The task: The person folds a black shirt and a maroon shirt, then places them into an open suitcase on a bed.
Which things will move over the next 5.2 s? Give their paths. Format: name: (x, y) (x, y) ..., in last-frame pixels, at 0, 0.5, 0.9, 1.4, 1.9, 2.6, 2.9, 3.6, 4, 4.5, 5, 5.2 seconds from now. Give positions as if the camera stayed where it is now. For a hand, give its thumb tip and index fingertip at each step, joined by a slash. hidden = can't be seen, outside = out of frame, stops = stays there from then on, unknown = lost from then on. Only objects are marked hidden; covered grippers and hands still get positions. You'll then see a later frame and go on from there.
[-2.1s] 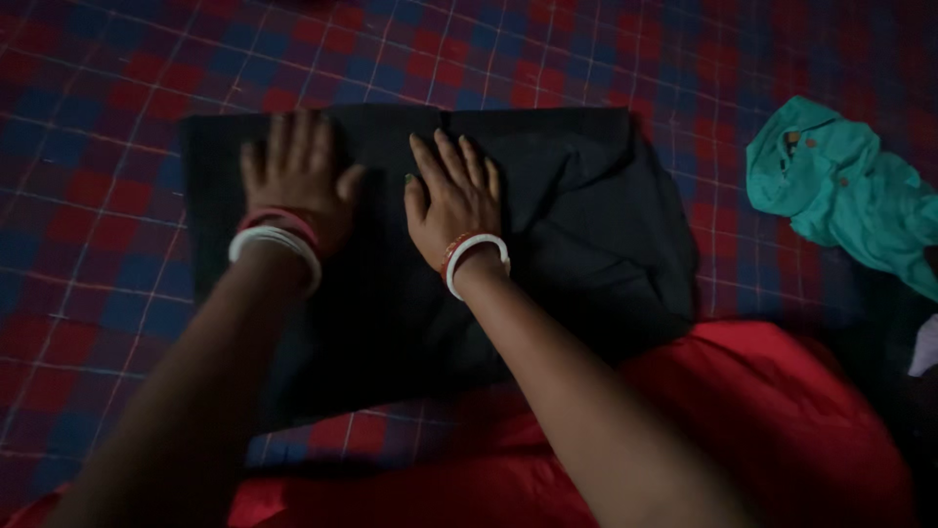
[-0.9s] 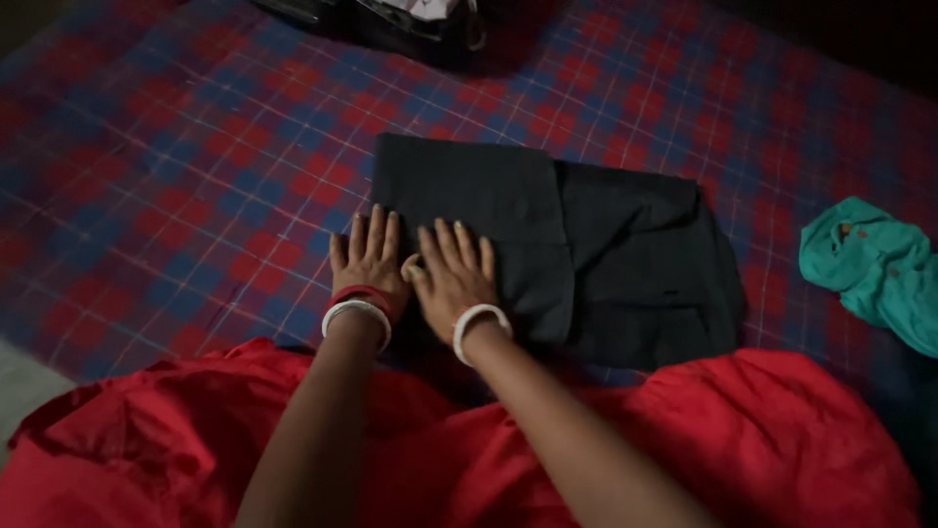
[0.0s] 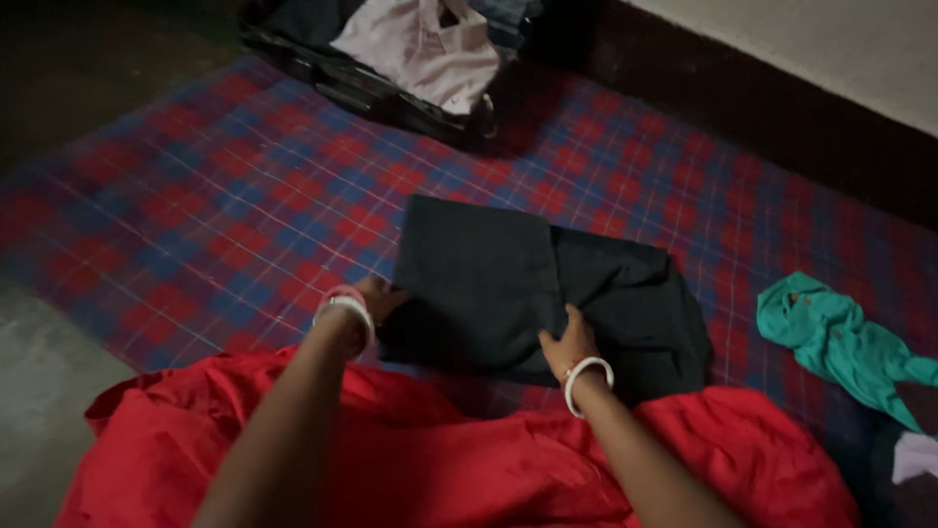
black shirt: (539, 301) (545, 300) (550, 292) (553, 293) (549, 298) (544, 290) (548, 290) (554, 280) (551, 286) (549, 290) (535, 283) (482, 266)
left hand: (399, 313)/(398, 307) (400, 304)/(385, 295) (407, 350)/(407, 290) (390, 330)/(395, 314) (373, 327)/(374, 316) (430, 256)/(418, 231) (432, 236)/(410, 240) (453, 251)/(435, 219) (434, 233)/(405, 213) (425, 217)/(420, 241) (399, 214)/(411, 229) (368, 194)/(390, 216)
right hand: (542, 332)/(571, 304) (542, 328)/(571, 313) (544, 346)/(544, 339) (548, 342)/(550, 347) (538, 366)/(547, 376) (546, 268)/(568, 266) (529, 263)/(558, 255) (473, 246)/(486, 217) (518, 241)/(538, 222) (427, 246)/(449, 235) (425, 223)/(429, 204) (394, 192)/(389, 181)

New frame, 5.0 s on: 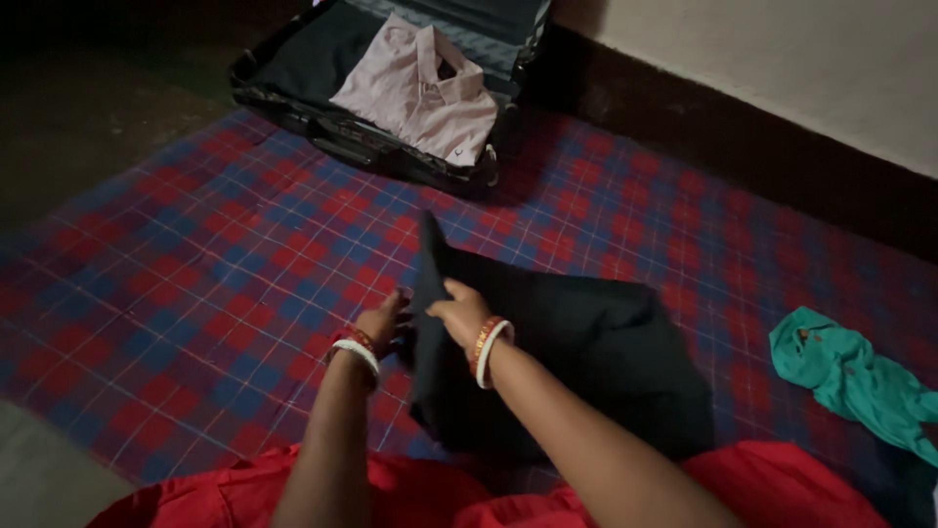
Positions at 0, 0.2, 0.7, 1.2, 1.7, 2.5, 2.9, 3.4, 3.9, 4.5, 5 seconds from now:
black shirt: (550, 359) (494, 349) (535, 364) (546, 363) (557, 373) (516, 361) (500, 356) (485, 353) (477, 359) (467, 363) (480, 370)
left hand: (396, 289)/(409, 301) (364, 272)/(387, 290) (450, 341)/(436, 318) (501, 385)/(481, 332) (523, 360)/(499, 310) (435, 356)/(418, 355) (442, 354)/(418, 309) (411, 342)/(388, 328) (356, 366)/(343, 366) (348, 297)/(337, 305) (366, 296)/(353, 307)
right hand: (430, 307)/(431, 282) (399, 287)/(391, 270) (590, 337)/(587, 318) (610, 370)/(602, 334) (602, 392)/(610, 355) (578, 378)/(583, 341) (474, 345)/(477, 306) (527, 327)/(525, 302) (520, 302)/(532, 280) (533, 295)/(540, 294) (520, 273)/(530, 275)

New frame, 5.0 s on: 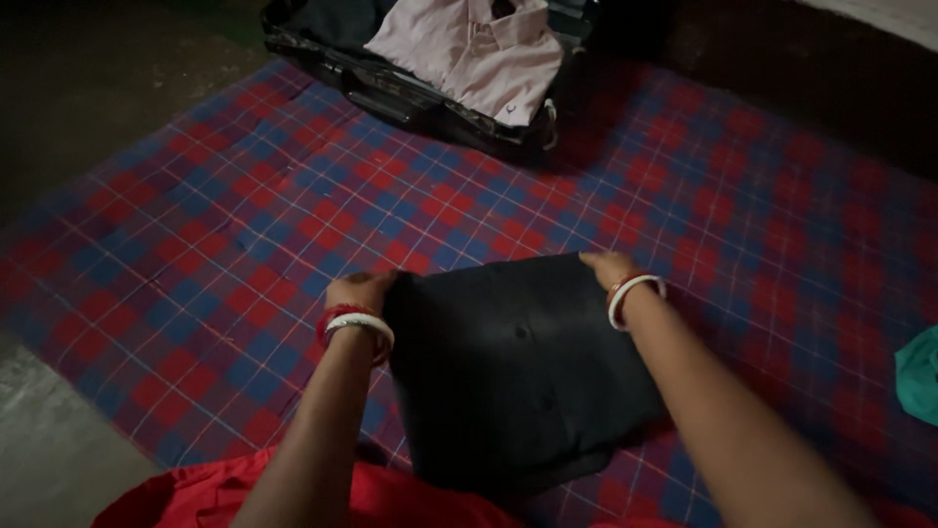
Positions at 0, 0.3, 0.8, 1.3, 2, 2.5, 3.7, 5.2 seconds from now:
black shirt: (520, 367) (515, 361) (509, 361) (514, 358) (508, 353) (491, 358) (492, 394) (574, 434)
left hand: (391, 275)/(378, 286) (382, 257)/(386, 257) (377, 265)/(388, 257) (389, 271)/(378, 259) (395, 257)/(375, 260) (447, 287)/(420, 248) (385, 504)/(423, 394) (489, 354)/(462, 309)
right hand: (577, 252)/(590, 254) (598, 233)/(601, 238) (593, 251)/(585, 242) (595, 248)/(593, 235) (594, 250)/(599, 237) (534, 323)/(552, 278) (571, 523)/(541, 419) (665, 331)/(658, 302)

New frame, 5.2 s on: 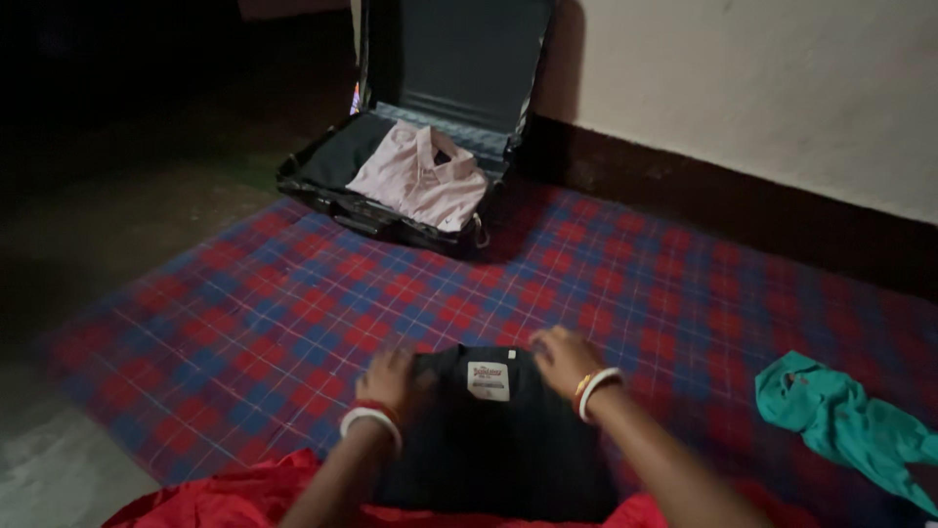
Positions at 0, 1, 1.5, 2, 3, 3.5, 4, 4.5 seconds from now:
black shirt: (491, 433) (480, 437) (478, 368) (489, 274) (438, 290) (433, 222) (439, 168) (453, 148)
left hand: (431, 380)/(414, 355) (407, 424)/(390, 419) (399, 327)/(388, 314) (391, 222)/(381, 206) (357, 260)/(352, 250) (377, 180)/(376, 177) (384, 131)/(380, 137) (426, 137)/(419, 117)
right hand: (539, 353)/(535, 337) (548, 431)/(572, 420) (549, 360)/(546, 342) (581, 266)/(576, 250) (515, 302)/(513, 279) (499, 238)/(499, 226) (493, 190)/(494, 181) (483, 175)/(508, 155)

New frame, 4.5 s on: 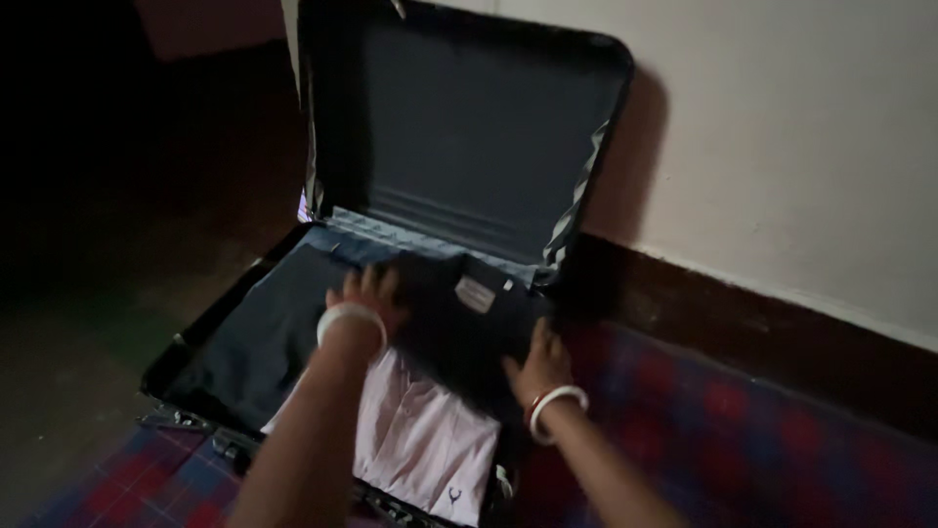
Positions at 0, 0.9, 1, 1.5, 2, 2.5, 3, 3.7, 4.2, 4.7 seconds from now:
black shirt: (454, 326) (436, 326) (431, 322) (424, 323) (455, 279) stops
left hand: (405, 311)/(391, 268) (415, 345)/(393, 296) (416, 350)/(388, 299) (393, 400)/(361, 350) (498, 472)/(469, 420) outside outside unknown
right hand: (506, 362)/(547, 321) (455, 368)/(491, 342) (456, 370)/(496, 353) (488, 427)/(517, 384) (602, 499)/(594, 452) outside outside unknown

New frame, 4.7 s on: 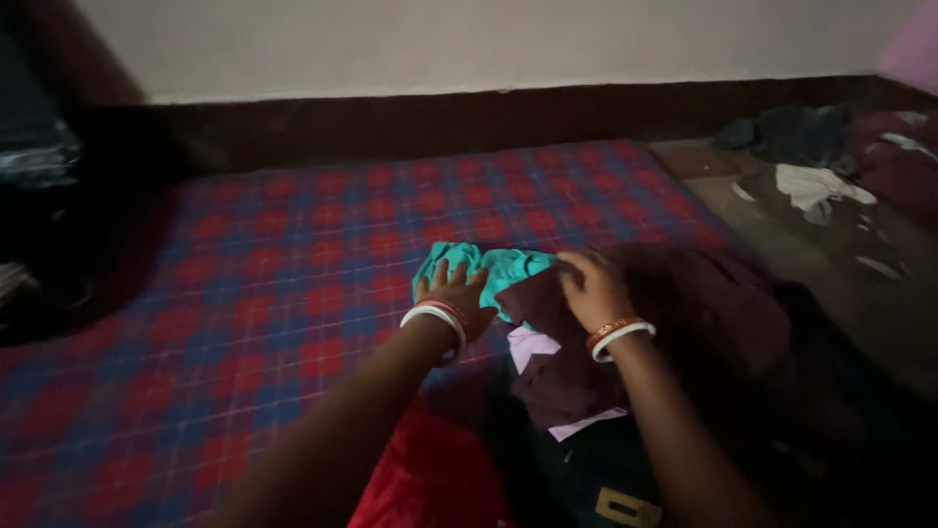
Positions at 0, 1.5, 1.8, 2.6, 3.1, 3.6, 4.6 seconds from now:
maroon shirt: (674, 326) (665, 309) (639, 314) outside (15, 519) (51, 490) (19, 490)
left hand: (493, 310)/(482, 269) (537, 317)/(547, 307) (435, 295)/(439, 288) outside outside outside outside
right hand: (561, 275)/(560, 255) (605, 282)/(609, 283) (525, 259)/(532, 254) outside outside outside (96, 458)/(62, 427)

